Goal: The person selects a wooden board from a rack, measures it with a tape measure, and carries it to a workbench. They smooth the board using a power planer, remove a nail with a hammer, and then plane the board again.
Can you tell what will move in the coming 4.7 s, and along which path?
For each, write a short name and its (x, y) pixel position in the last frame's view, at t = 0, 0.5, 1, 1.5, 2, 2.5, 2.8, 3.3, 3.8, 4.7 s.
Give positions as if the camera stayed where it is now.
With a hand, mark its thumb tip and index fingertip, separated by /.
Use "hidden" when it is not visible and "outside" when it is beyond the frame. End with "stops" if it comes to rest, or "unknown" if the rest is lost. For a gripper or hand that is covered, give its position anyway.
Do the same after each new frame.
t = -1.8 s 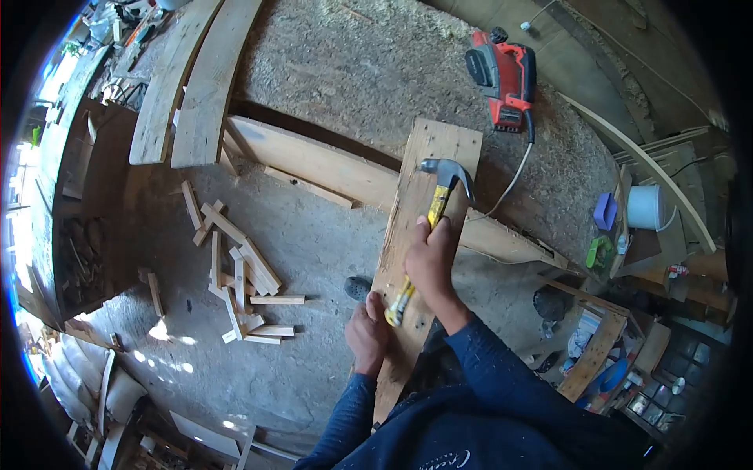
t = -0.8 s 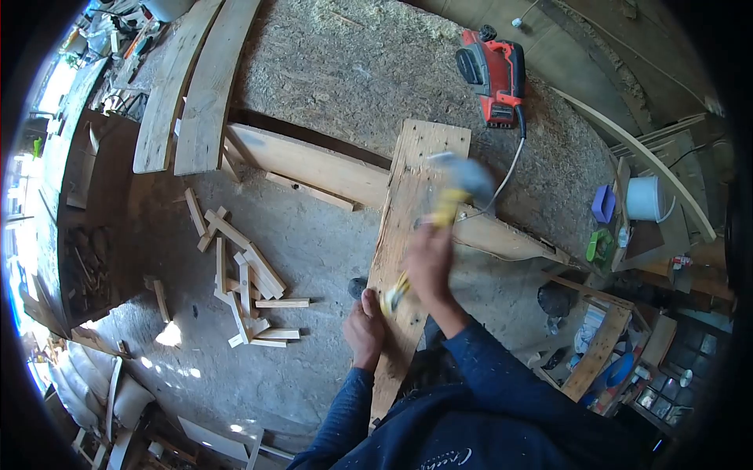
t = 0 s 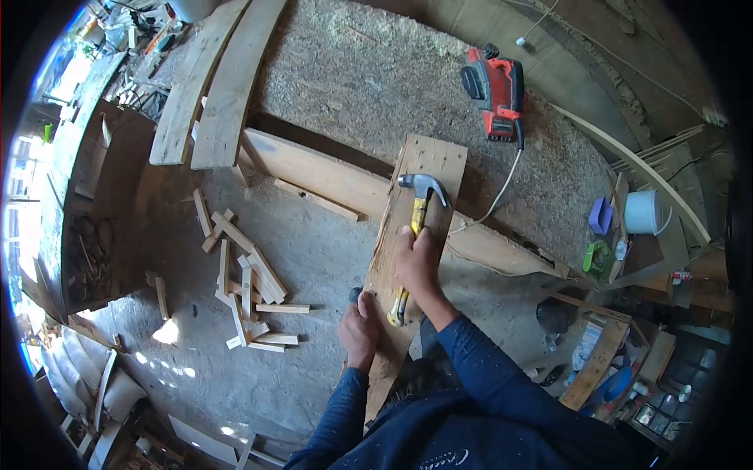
yellow-handled claw hammer: (416, 223) (547, 253) (528, 142) (496, 41) (573, 157) (566, 189) (573, 170) (573, 170) (573, 170) hidden
knotty wooden board with nail holes: (397, 268) (425, 264) (449, 261) (441, 210) (404, 170) (374, 179) (384, 147) (276, 102) (297, 97) (415, 85)
left hand: (365, 296)/(362, 312) (407, 330)/(390, 336) (441, 312)/(433, 311) (447, 238)/(438, 234) (405, 180)/(389, 182) (342, 215)/(332, 211) (292, 183)/(295, 185) (213, 109)/(220, 114) (243, 92)/(245, 102) (279, 144)/(270, 130)
right hand: (410, 228)/(416, 235) (574, 268)/(562, 250) (547, 53)/(541, 78) (471, 0)/(476, 20) (582, 116)/(581, 137) (600, 173)/(595, 204) (576, 38)/(573, 25) (440, 36)/(429, 34) (430, 55)/(437, 57) (570, 61)/(571, 63)

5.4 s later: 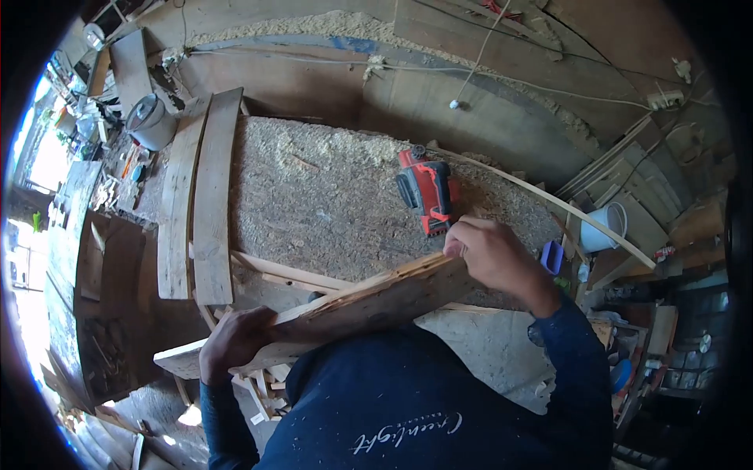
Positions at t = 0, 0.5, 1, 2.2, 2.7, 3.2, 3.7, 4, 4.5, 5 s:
yellow-handled claw hammer: hidden hidden hidden (498, 245) (429, 133) (400, 127) (399, 122) (403, 120) (412, 112) (295, 103)
knotty wooden board with nail holes: (329, 317) (339, 311) (341, 308) (344, 263) (342, 243) (336, 229) (333, 225) (337, 217) (340, 204) (332, 220)
left hand: (278, 334)/(272, 321) (269, 321)/(265, 307) (268, 307)/(271, 299) (340, 274)/(336, 271) (347, 250)/(338, 249) (343, 250)/(339, 251) (342, 244)/(338, 248) (346, 234)/(343, 238) (353, 220)/(349, 222) (344, 214)/(339, 216)
right hand: (456, 245)/(458, 242) (483, 257)/(471, 256) (461, 243)/(456, 241) (518, 226)/(517, 227) (468, 57)/(463, 63) (412, 57)/(415, 79) (399, 54)/(407, 73) (400, 47)/(410, 66) (411, 45)/(420, 57) (302, 120)/(315, 110)

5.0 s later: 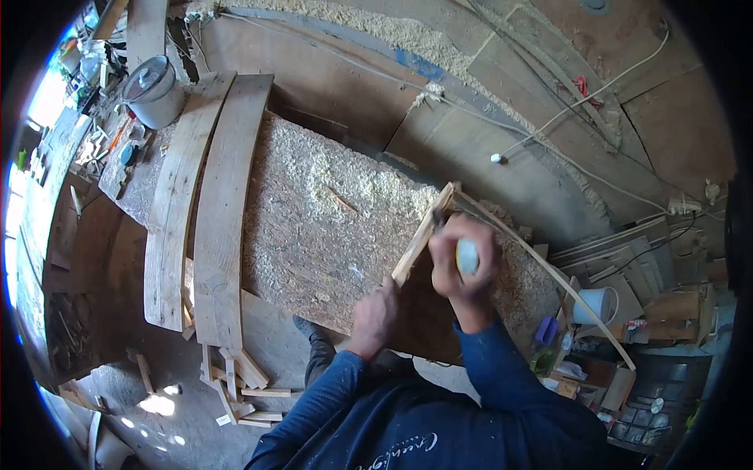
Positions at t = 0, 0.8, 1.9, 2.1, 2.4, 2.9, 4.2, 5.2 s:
yellow-handled claw hammer: (456, 241) (517, 324) (512, 328) stops
red electric planer: (467, 262) (467, 262) (467, 262) (467, 262) (467, 262) (467, 262) (467, 337) (424, 421)
knotty wooden board with nail holes: (370, 289) (336, 286) (262, 277) (210, 234) (169, 203) stops
smooth pale wooden board: (225, 202) (225, 202) (225, 202) (228, 205) (233, 210) (293, 205) (353, 201) (362, 288)
left hand: (394, 291)/(386, 291) (351, 271)/(328, 276) (230, 393)/(230, 388) (176, 349)/(176, 338) (135, 286)/(136, 289) (270, 319)/(291, 325) (425, 331)/(457, 324) (382, 395)/(397, 390)
right hand: (429, 234)/(451, 228) (493, 367)/(495, 363) (254, 312)/(248, 299) (213, 255)/(209, 260) (225, 317)/(240, 321) (314, 316)/(328, 307) (473, 337)/(479, 322) (442, 423)/(440, 427)

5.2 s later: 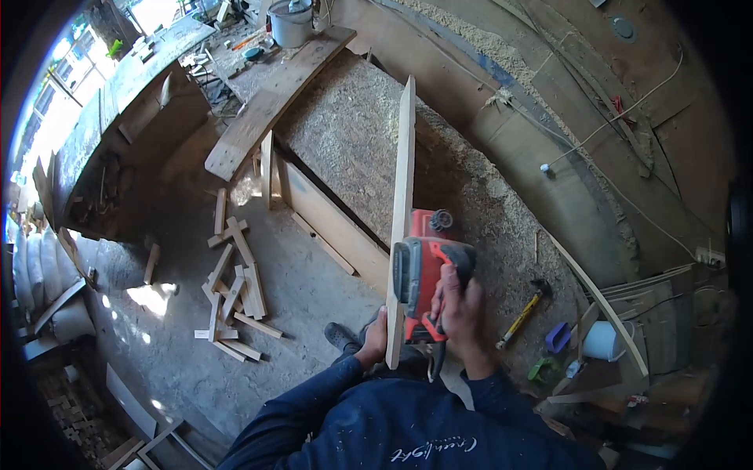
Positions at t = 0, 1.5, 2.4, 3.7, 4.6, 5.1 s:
red electric planer: (429, 274) (410, 145) (474, 434) (417, 377) (416, 138) (408, 61)
smooth pale wooden board: (401, 217) (402, 224) (438, 232) (404, 217) (405, 189) (406, 162)
left hand: (382, 309)/(397, 320) (383, 307)/(397, 322) (421, 238)/(441, 268) (392, 272)/(408, 286) stops
right hand: (449, 267)/(443, 290) (418, 110)/(420, 136) (500, 416)/(491, 418) (420, 395)/(433, 382) (425, 119)/(428, 135) (413, 32)/(414, 52)

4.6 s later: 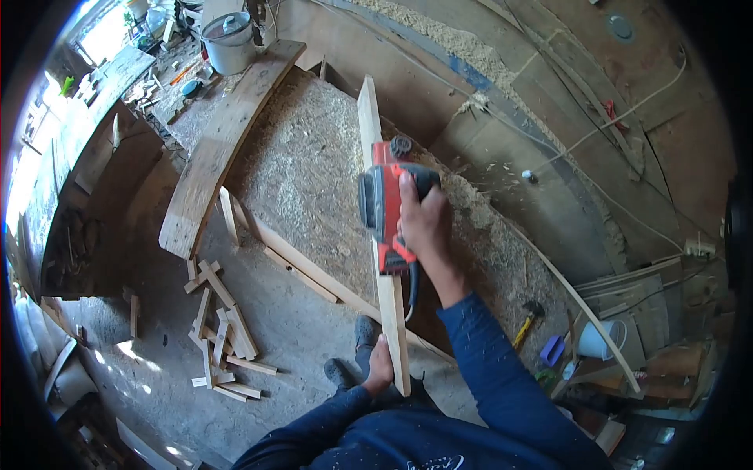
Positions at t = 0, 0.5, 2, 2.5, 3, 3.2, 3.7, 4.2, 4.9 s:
red electric planer: (394, 206) (372, 87) (481, 256) (481, 258) (414, 262) (387, 259) (367, 119) (376, 97) (407, 360)
smooth pale wooden board: (384, 249) (381, 214) (489, 209) (414, 216) (371, 241) (369, 240) (373, 230) (372, 233) (370, 245)
left hand: (383, 337)/(397, 342) (382, 339)/(397, 344) (448, 224)/(498, 286) (401, 271)/(431, 298) (360, 345)/(377, 350) stops
right hand: (403, 181)/(407, 194) (376, 48)/(378, 73) (495, 234)/(492, 243) (494, 237)/(489, 246) (431, 241)/(427, 258) (396, 239)/(396, 250) (375, 79)/(378, 107) (383, 58)/(381, 81) (425, 348)/(421, 350)

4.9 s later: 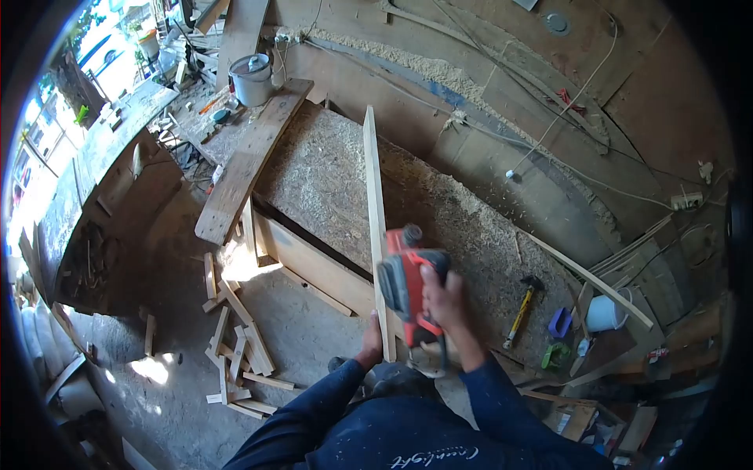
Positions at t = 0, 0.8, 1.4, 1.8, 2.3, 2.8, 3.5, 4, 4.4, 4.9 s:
red electric planer: (412, 286) (485, 430) (449, 389) (414, 354) (389, 244) (368, 128) (382, 89) (463, 195) (453, 191) (404, 195)
smooth pale wooden board: (376, 226) (384, 196) (384, 227) (382, 225) (381, 215) (383, 220) (371, 217) (338, 203) (267, 136) (249, 150)
left hand: (371, 311)/(390, 321) (401, 219)/(407, 228) (382, 292)/(398, 301) (390, 300)/(402, 304) (403, 304)/(403, 291) (382, 292)/(396, 300) (382, 301)/(396, 306) (302, 270)/(303, 285) (226, 189)/(229, 199) (214, 206)/(212, 214)
right hand: (423, 268)/(423, 279) (502, 409)/(497, 408) (457, 396)/(461, 391) (417, 374)/(432, 358) (398, 255)/(411, 253) (381, 126)/(391, 143) (389, 79)/(388, 98) (478, 189)/(475, 204) (436, 175)/(453, 168) (238, 219)/(244, 225)

